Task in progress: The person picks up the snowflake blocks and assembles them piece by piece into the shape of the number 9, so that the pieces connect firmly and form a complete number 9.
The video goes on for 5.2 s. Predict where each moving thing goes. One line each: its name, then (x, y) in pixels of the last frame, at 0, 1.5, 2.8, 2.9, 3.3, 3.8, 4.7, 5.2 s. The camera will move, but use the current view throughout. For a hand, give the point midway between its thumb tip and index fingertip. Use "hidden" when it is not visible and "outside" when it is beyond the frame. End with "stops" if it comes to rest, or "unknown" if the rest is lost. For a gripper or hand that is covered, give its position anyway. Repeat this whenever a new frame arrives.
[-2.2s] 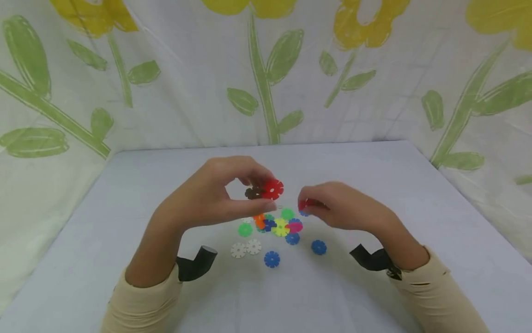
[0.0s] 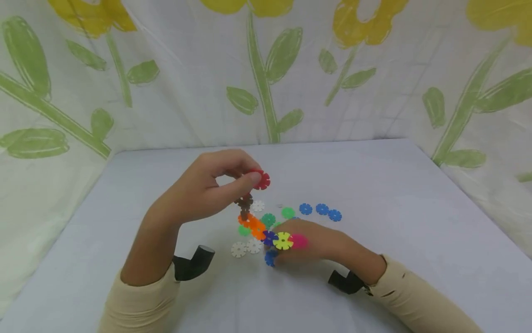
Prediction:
red snowflake block: (261, 179) (289, 194) (276, 185) (275, 184) (272, 182) (271, 181) (273, 180) (272, 185)
blue snowflake block: (271, 258) (301, 203) (291, 193) (290, 191) (286, 190) (285, 188) (288, 188) (286, 192)
blue snowflake block: (319, 246) (319, 246) (319, 246) (319, 246) (314, 244) (302, 222) (307, 188) (304, 190)
left hand: (255, 185) (282, 193) (290, 195) (289, 196) (285, 194) (281, 189) (287, 192) (286, 195)
right hand: (268, 256) (299, 197) (298, 220) unknown

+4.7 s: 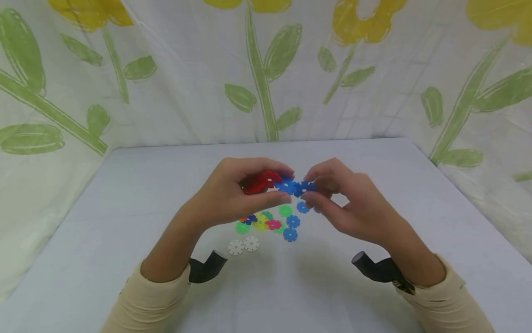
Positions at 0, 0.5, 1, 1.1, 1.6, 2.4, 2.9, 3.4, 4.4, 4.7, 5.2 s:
multicolored snowflake block chain: (247, 219) (249, 220) (255, 230) (244, 236) (238, 220) (249, 223) (265, 214) (264, 219) (276, 221) (272, 214) (270, 217)
red snowflake block: (271, 179) (270, 183) hidden hidden hidden (242, 182) (253, 183) (255, 187) (260, 193) (251, 188) (250, 187)
blue snowflake block: (286, 186) (284, 190) hidden hidden hidden hidden hidden hidden (269, 190) (260, 185) (260, 188)
blue snowflake block: (305, 187) (302, 188) (285, 187) (282, 187) (270, 186) (272, 187) (288, 185) (289, 191) (274, 185) (267, 178) (265, 180)
blue snowflake block: (290, 235) (290, 235) (290, 235) (290, 235) (288, 233) (311, 185) (305, 196) (303, 201) (295, 192) (289, 184) (288, 189)
blue snowflake block: (293, 221) (293, 221) (293, 221) (293, 221) (293, 221) (293, 221) (293, 221) (293, 221) (293, 221) (293, 221) (295, 205)
left hand: (285, 190) (284, 194) (282, 193) (279, 193) (270, 194) (273, 187) (281, 188) (282, 192) (300, 198) (291, 190) (291, 196)
right hand: (303, 193) (296, 196) (291, 187) (289, 189) (286, 237) (303, 189) (302, 195) (300, 199) (304, 190) (296, 188) (293, 222)

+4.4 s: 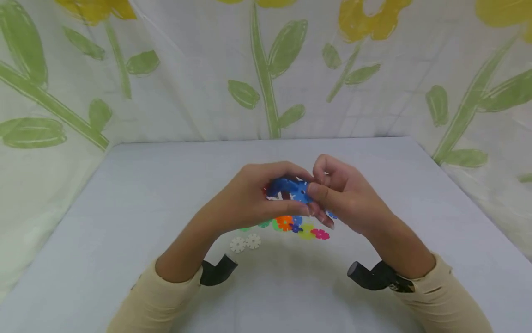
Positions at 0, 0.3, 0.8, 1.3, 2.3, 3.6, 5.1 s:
multicolored snowflake block chain: (281, 220) (276, 213) (275, 216) (268, 213) (268, 211) (254, 210) (271, 213)
red snowflake block: (265, 191) (256, 186) (255, 185) (250, 184) (252, 182) hidden (258, 201)
blue snowflake block: (274, 189) (264, 183) (265, 186) (259, 181) (259, 179) hidden hidden
blue snowflake block: (285, 186) (276, 178) (273, 181) (268, 175) (268, 175) hidden (255, 178)
blue snowflake block: (301, 191) (295, 182) (293, 188) (289, 181) (287, 179) (268, 178) hidden
blue snowflake block: (297, 220) (297, 220) (299, 204) (302, 190) (308, 179) (287, 186) (289, 180)
blue snowflake block: (307, 205) (307, 205) (307, 205) (307, 205) (307, 205) (305, 203) (299, 187)
left hand: (305, 197) (296, 189) (296, 195) (290, 186) (291, 184) (279, 186) (279, 180)
right hand: (310, 189) (300, 187) (296, 220) (297, 195) (300, 186) (300, 205) (300, 187)

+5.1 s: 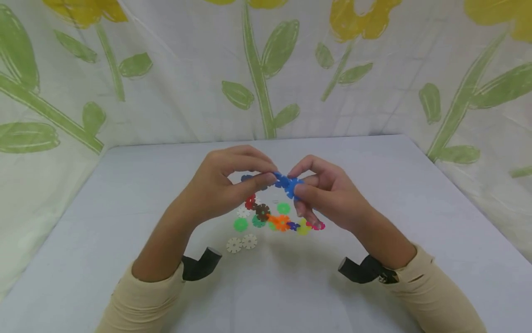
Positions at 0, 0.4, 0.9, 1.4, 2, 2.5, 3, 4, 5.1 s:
multicolored snowflake block chain: (263, 213) (269, 214) (270, 213) (273, 220) (266, 228) (265, 227) (264, 223) (264, 225) (250, 209)
red snowflake block: (250, 201) (256, 200) (257, 202) (252, 208) (247, 216) (245, 215) (243, 212) (247, 215) (238, 204)
blue snowflake block: (247, 179) (250, 177) (252, 177) (257, 191) hidden hidden hidden hidden (233, 177)
blue snowflake block: (278, 179) (280, 180) (284, 175) (271, 189) (262, 182) (259, 182) (257, 178) (261, 182) (249, 171)
blue snowflake block: (292, 187) (291, 189) (295, 182) (289, 190) (281, 185) (278, 184) (275, 179) (277, 184) (263, 175)
blue snowflake block: (315, 206) (315, 206) (315, 206) (315, 206) (315, 206) (316, 200) (296, 174) (293, 184) (281, 180)
left hand: (271, 180) (274, 176) (279, 178) (289, 197) (278, 190) (275, 190) (274, 186) (277, 192) (265, 181)
right hand: (292, 187) (294, 187) (295, 179) (288, 180) (310, 200) (313, 203) (293, 181) (288, 191) (294, 197)

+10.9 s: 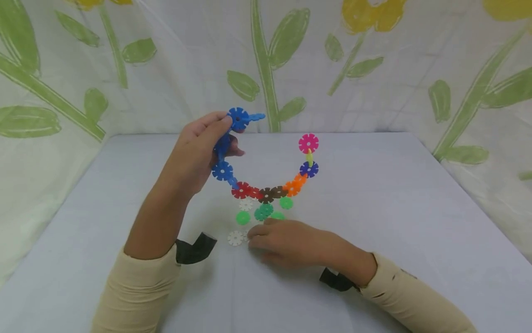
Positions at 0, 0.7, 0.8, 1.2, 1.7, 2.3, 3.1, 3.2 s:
multicolored snowflake block chain: hidden (255, 197) (257, 197) (247, 190) (256, 194) (272, 219) (285, 214) (275, 222)
red snowflake block: hidden (231, 190) (229, 190) (224, 190) (236, 192) (253, 214) (267, 214) (256, 221)
blue snowflake block: hidden (224, 182) (223, 182) (219, 189) (226, 190) (242, 212) (254, 212) (243, 217)
blue snowflake block: hidden (218, 171) (218, 172) hidden hidden hidden hidden (233, 210)
blue snowflake block: hidden (238, 125) (241, 128) (245, 146) (249, 150) (271, 170) (274, 169) (263, 170)
blue snowflake block: hidden (256, 128) (259, 132) (260, 149) (266, 153) (288, 173) (291, 172) (280, 170)
white snowflake block: (249, 236) hidden hidden hidden (286, 201) (304, 173) (306, 167) (294, 167)

